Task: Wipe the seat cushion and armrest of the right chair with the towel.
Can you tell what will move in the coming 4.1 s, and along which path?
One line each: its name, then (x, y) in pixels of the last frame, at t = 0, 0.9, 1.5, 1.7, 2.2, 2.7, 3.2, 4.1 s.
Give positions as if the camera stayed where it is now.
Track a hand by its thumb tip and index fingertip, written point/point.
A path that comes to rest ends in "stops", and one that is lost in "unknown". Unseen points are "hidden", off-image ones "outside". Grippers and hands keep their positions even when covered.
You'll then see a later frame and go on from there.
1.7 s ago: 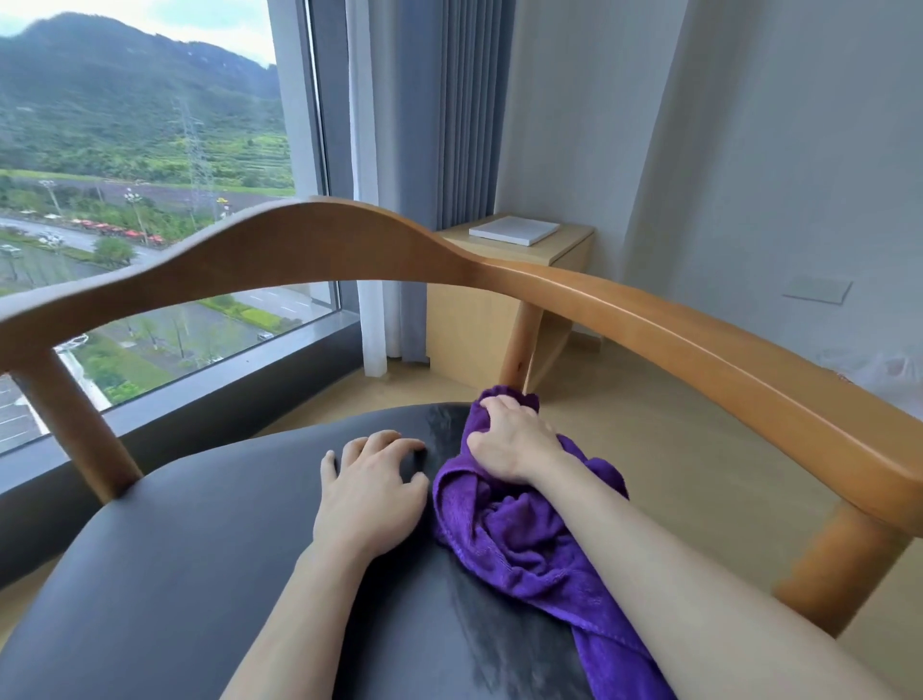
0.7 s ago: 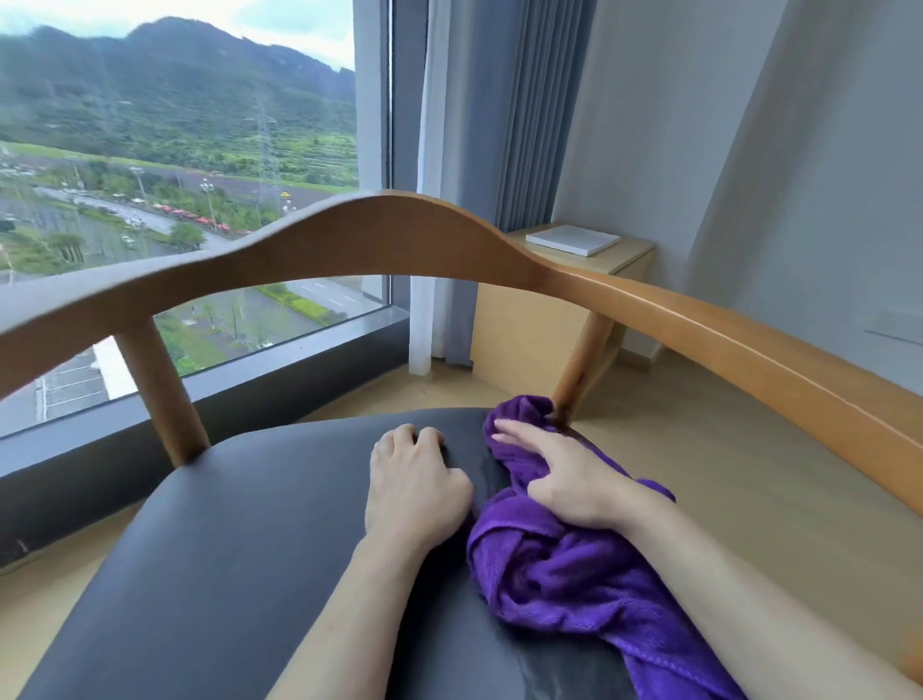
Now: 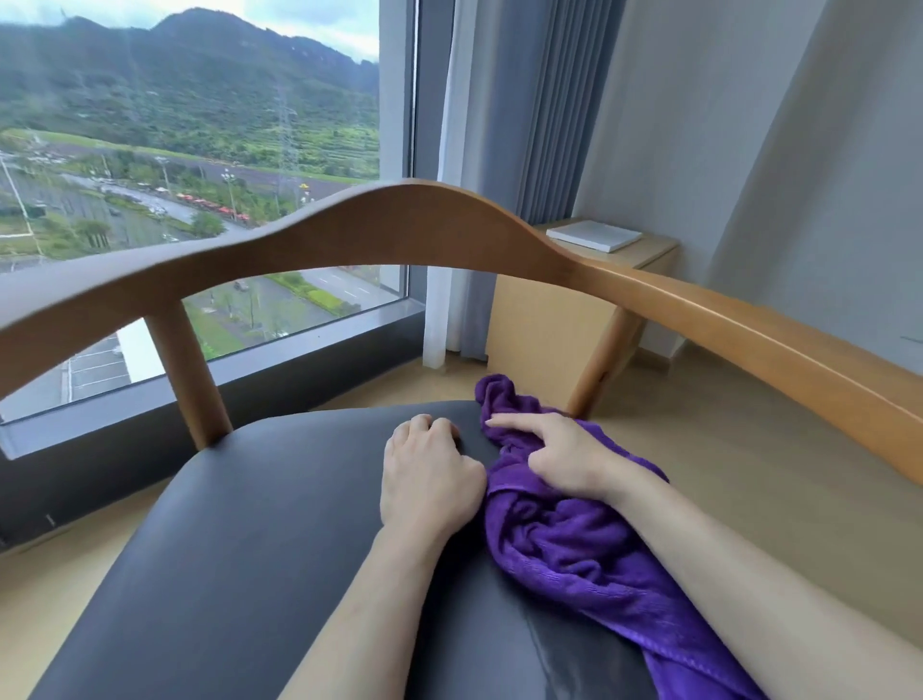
purple towel: (574, 537) (575, 561) (541, 523) (536, 520) (545, 533) (534, 532) (515, 509) (526, 524)
left hand: (452, 456)/(458, 434) (446, 459)/(456, 430) (437, 461)/(446, 449) (440, 474)/(431, 446) (436, 469)/(432, 443) (437, 480)/(424, 435) (400, 479)/(399, 440) (388, 477)/(395, 443)
right hand: (536, 462)/(486, 424) (559, 467)/(505, 457) (458, 405)/(439, 400) (470, 421)/(444, 399) (511, 405)/(496, 390) (458, 435)/(426, 414) (413, 401)/(402, 373) (432, 457)/(420, 414)

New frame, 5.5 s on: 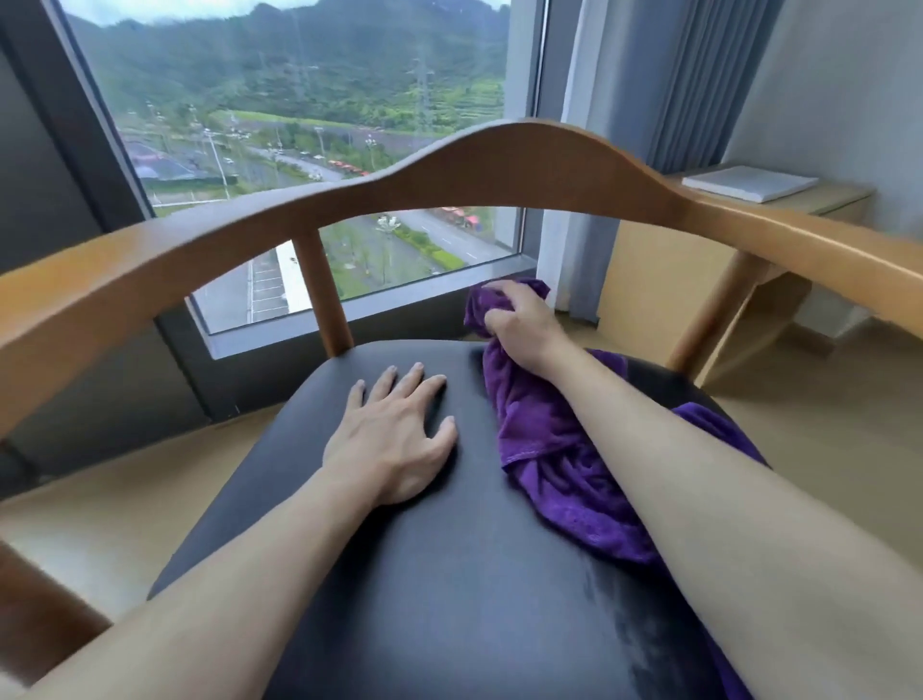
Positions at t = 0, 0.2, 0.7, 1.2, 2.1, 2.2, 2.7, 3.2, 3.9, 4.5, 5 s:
purple towel: (570, 462) (568, 461) (588, 483) (581, 479) (588, 487) (571, 467) (571, 491) (570, 479) (514, 420) (523, 446) (534, 458)
left hand: (450, 414)/(443, 370) (446, 414)/(442, 372) (447, 413)/(440, 367) (445, 412)/(440, 368) (422, 416)/(391, 366) (398, 420)/(383, 369) (382, 413)/(378, 370) (385, 414)/(378, 369) (375, 413)/(378, 374) (363, 417)/(372, 388) (355, 418)/(372, 388)
right hand: (490, 321)/(473, 310) (473, 364)/(467, 346) (497, 382)/(480, 385) (495, 394)/(478, 397) (494, 390)/(452, 397) (491, 355)/(455, 346) (432, 411)/(432, 425) (437, 404)/(414, 378) (436, 335)/(411, 337) (426, 357)/(400, 347) (428, 355)/(393, 345)

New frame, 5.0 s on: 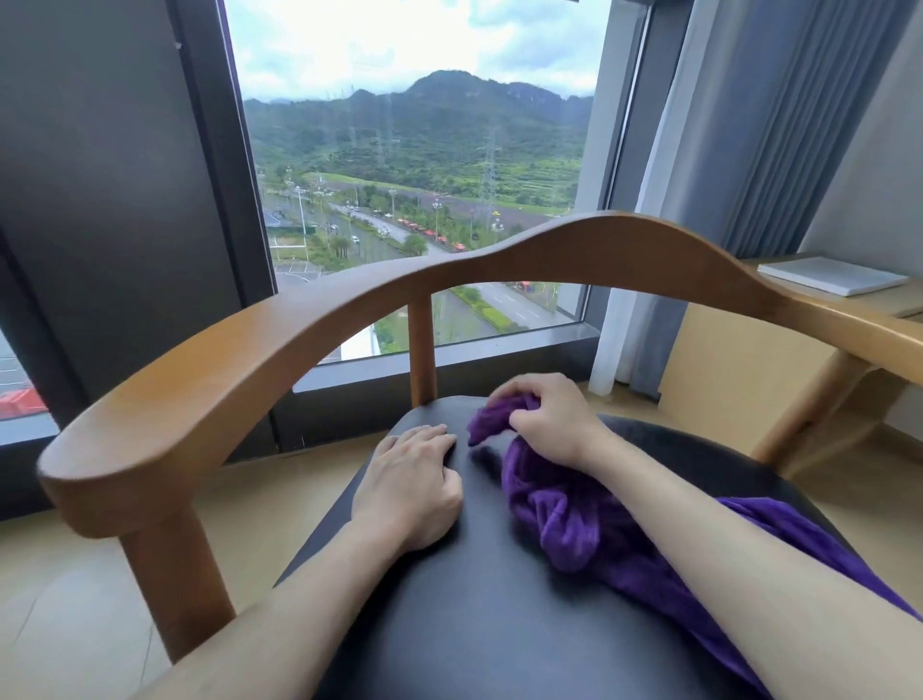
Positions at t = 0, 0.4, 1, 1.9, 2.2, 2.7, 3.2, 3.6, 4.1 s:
purple towel: (620, 534) (575, 520) (619, 492) (642, 494) (561, 510) (566, 516) (610, 486) (602, 485) (525, 495)
left hand: (448, 469)/(459, 441) (438, 471)/(450, 457) (437, 469)/(445, 447) (442, 468)/(445, 430) (430, 498)/(425, 443) (417, 502)/(416, 444) (417, 502)/(418, 444) (421, 502)/(422, 452) (421, 503)/(422, 462)
right hand: (520, 417)/(487, 404) (489, 440)/(460, 412) (450, 412)/(436, 400) (466, 406)/(450, 397) (465, 406)/(445, 399) (464, 449)/(425, 433) (432, 399)/(448, 388) (426, 424)/(398, 426) (439, 413)/(419, 412)

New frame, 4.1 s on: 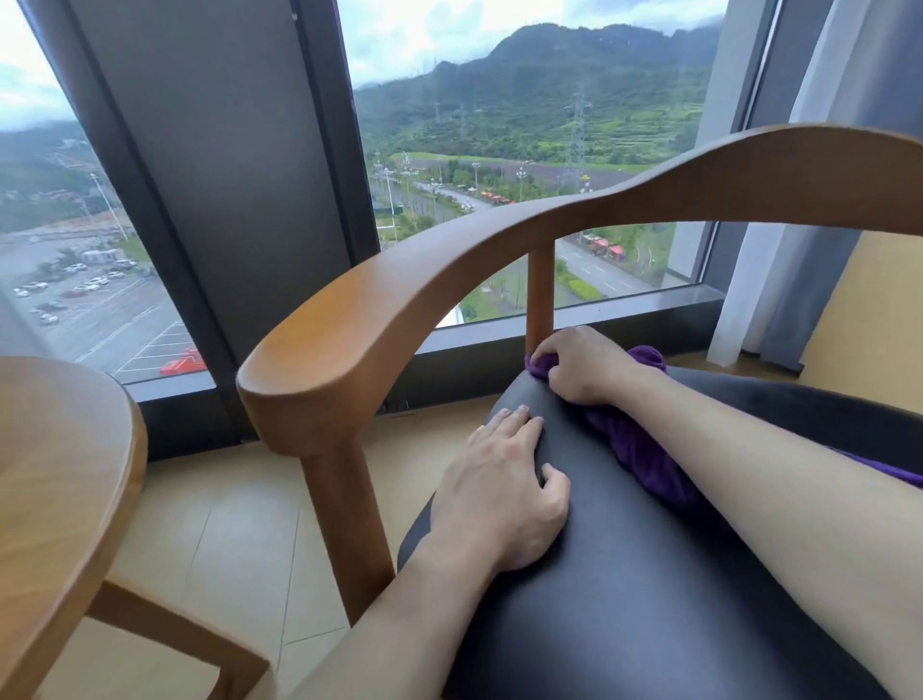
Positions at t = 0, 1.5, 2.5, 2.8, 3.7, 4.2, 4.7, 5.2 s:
purple towel: (656, 462) (736, 525) (785, 465) (747, 464) (744, 454) (758, 497) (767, 474) (724, 472)
left hand: (551, 459)/(546, 419) (539, 494)/(524, 446) (523, 493)/(522, 478) (555, 553)/(524, 473) (501, 519)/(510, 463) (489, 517)/(490, 469) (473, 525)/(482, 478) (474, 534)/(478, 504)
right hand: (556, 371)/(533, 370) (609, 441)/(550, 446) (532, 380)/(517, 378) (532, 385)/(514, 388) (526, 378)/(510, 366) (595, 425)/(556, 451) (521, 430)/(479, 411) (483, 423)/(449, 394)

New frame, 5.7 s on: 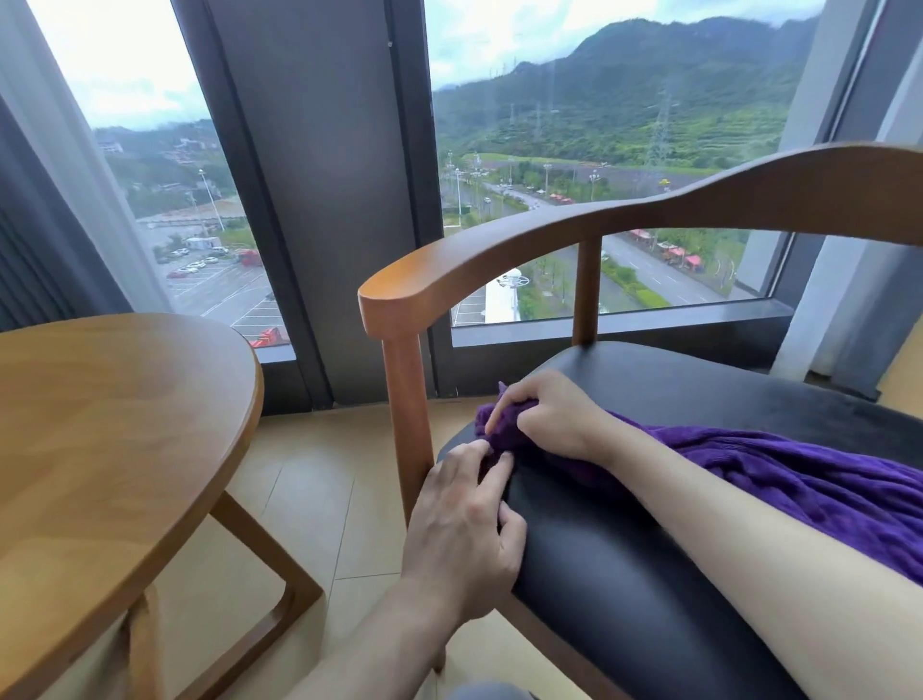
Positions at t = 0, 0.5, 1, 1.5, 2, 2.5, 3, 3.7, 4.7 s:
purple towel: (721, 459) (713, 459) (677, 458) (680, 439) (591, 464) (677, 452) (598, 500) (725, 494) (739, 495)
left hand: (505, 506)/(506, 454) (503, 537)/(503, 480) (533, 591)/(517, 449) (534, 591)/(520, 475) (533, 583)/(518, 470) (533, 583)/(517, 476) (502, 576)/(514, 521) (410, 514)/(435, 451) (443, 514)/(468, 457)
right hand: (533, 423)/(484, 431) (512, 434)/(466, 426) (482, 446)/(437, 435) (479, 399)/(454, 418) (502, 405)/(442, 414) (471, 438)/(431, 450) (483, 459)/(442, 469) (504, 526)/(476, 537) (507, 508)/(472, 477)

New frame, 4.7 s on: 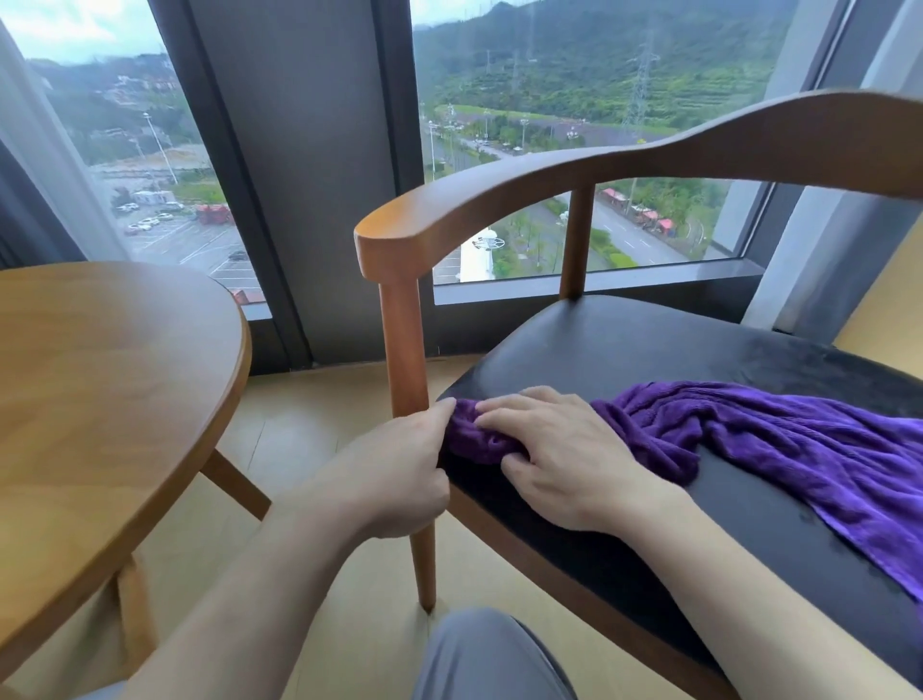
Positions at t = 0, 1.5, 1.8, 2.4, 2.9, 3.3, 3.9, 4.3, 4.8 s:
purple towel: (728, 430) (804, 466) (823, 477) (859, 504) (922, 472) (872, 469) (795, 468) (764, 415) (748, 419)
left hand: (444, 458)/(466, 404) (463, 466)/(503, 421) (484, 445)/(523, 395) (593, 473)/(629, 428) (658, 491)/(668, 423) (668, 502)/(669, 425) (666, 503)/(670, 427) (660, 494)/(685, 423) (661, 504)/(684, 433)
right hand: (507, 450)/(471, 424) (612, 575)/(632, 562) (540, 530)/(551, 497) (616, 496)/(621, 474) (798, 480)/(808, 465) (722, 503)/(753, 456) (713, 503)/(731, 405) (724, 438)/(729, 387) (687, 436)/(704, 398)

